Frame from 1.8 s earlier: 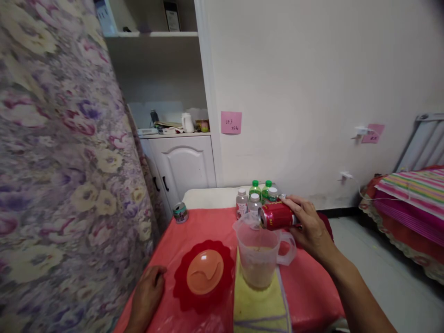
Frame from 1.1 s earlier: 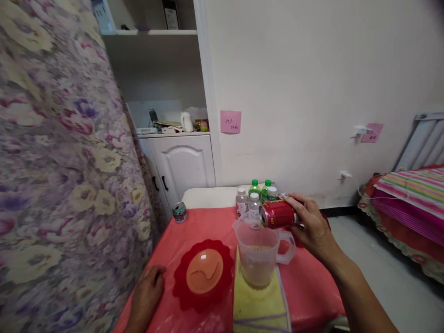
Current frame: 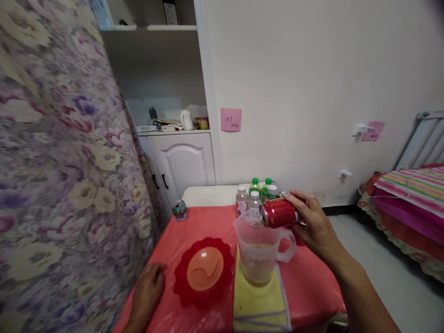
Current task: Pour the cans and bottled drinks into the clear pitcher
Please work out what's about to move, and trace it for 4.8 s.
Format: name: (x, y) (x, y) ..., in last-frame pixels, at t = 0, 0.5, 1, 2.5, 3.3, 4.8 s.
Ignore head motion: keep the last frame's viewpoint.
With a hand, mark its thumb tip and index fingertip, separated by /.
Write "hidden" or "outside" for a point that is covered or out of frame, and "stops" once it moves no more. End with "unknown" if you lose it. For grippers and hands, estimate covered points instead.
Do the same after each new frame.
right hand: (294, 216)/(284, 195) (294, 217)/(282, 196) (295, 217)/(283, 197) (295, 214)/(280, 197) (302, 208)/(285, 191) (290, 209)/(272, 195)

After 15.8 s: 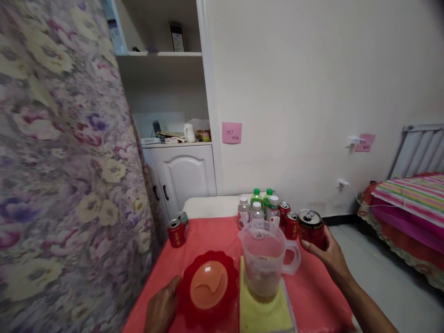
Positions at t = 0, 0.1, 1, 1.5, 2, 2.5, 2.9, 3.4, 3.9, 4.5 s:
red drink can with black top: hidden hidden (301, 226) (293, 225) (292, 224) (291, 224) (287, 224) (283, 221) (282, 218) (281, 217)

